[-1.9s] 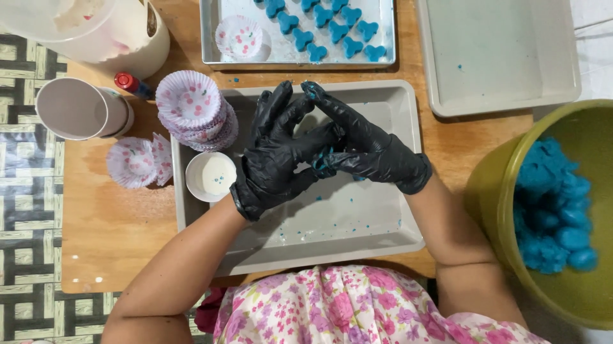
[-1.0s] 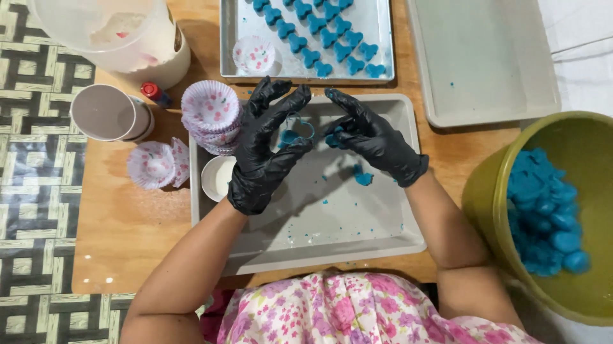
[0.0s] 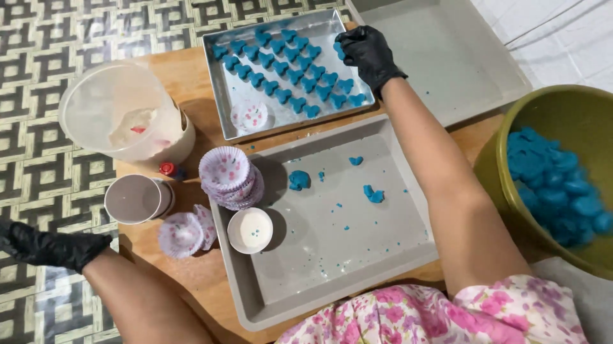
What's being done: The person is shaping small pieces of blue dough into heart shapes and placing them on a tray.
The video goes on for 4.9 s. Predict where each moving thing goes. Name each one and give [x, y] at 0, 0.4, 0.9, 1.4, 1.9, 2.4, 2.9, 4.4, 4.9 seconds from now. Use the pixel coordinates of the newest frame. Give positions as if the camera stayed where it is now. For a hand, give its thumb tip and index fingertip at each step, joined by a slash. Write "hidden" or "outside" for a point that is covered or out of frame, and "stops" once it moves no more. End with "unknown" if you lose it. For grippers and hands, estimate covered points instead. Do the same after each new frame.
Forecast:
rounded lump of blue dough: [299, 180] [299, 180] [299, 180] [299, 180] [299, 180] [299, 180] [299, 180] hidden [334, 171]
right hand: [342, 40]/[341, 38] [331, 47]/[336, 49] [331, 47]/[336, 49] [333, 44]/[340, 51] [341, 39]/[344, 46] [354, 183]/[346, 159] [340, 159]/[335, 151] [356, 164]/[356, 175] [328, 177]/[317, 167]

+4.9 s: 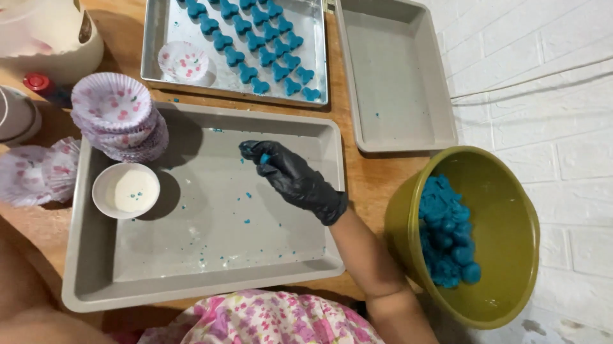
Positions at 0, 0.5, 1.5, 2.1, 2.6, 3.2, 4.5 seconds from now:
rounded lump of blue dough: [264, 159] hidden hidden [307, 172] [293, 155] [295, 168] [271, 165]
right hand: [255, 163]/[247, 149] [267, 183]/[247, 160] [255, 197]/[264, 204] [298, 184]/[285, 171] [282, 134]/[267, 144] [282, 138]/[279, 170] [265, 173]/[260, 152]

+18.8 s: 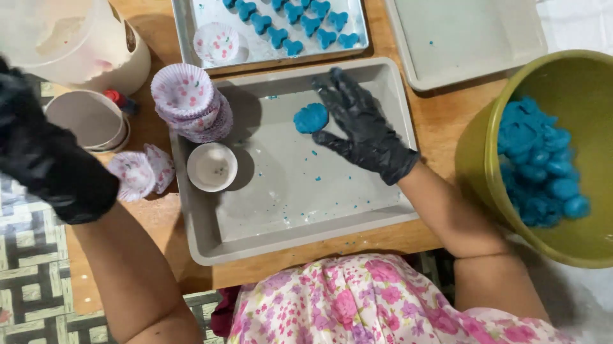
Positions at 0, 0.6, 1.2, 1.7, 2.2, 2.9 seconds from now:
small metal cookie cutter: hidden [327, 118] [317, 116] [317, 114] [315, 116] [312, 118]
right hand: [314, 135]/[316, 84] [349, 162]/[349, 124] [352, 169]/[350, 126] [352, 171]/[352, 126] [352, 173]/[350, 130] [348, 158]/[346, 126]

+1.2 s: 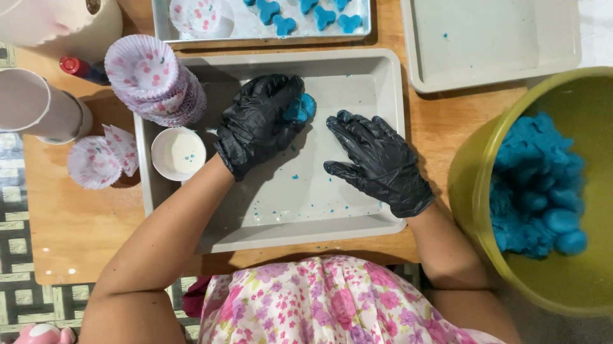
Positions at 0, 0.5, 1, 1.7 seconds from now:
left hand: [303, 121]/[301, 77] [294, 112]/[296, 79] [298, 112]/[304, 87] [292, 116]/[298, 110]

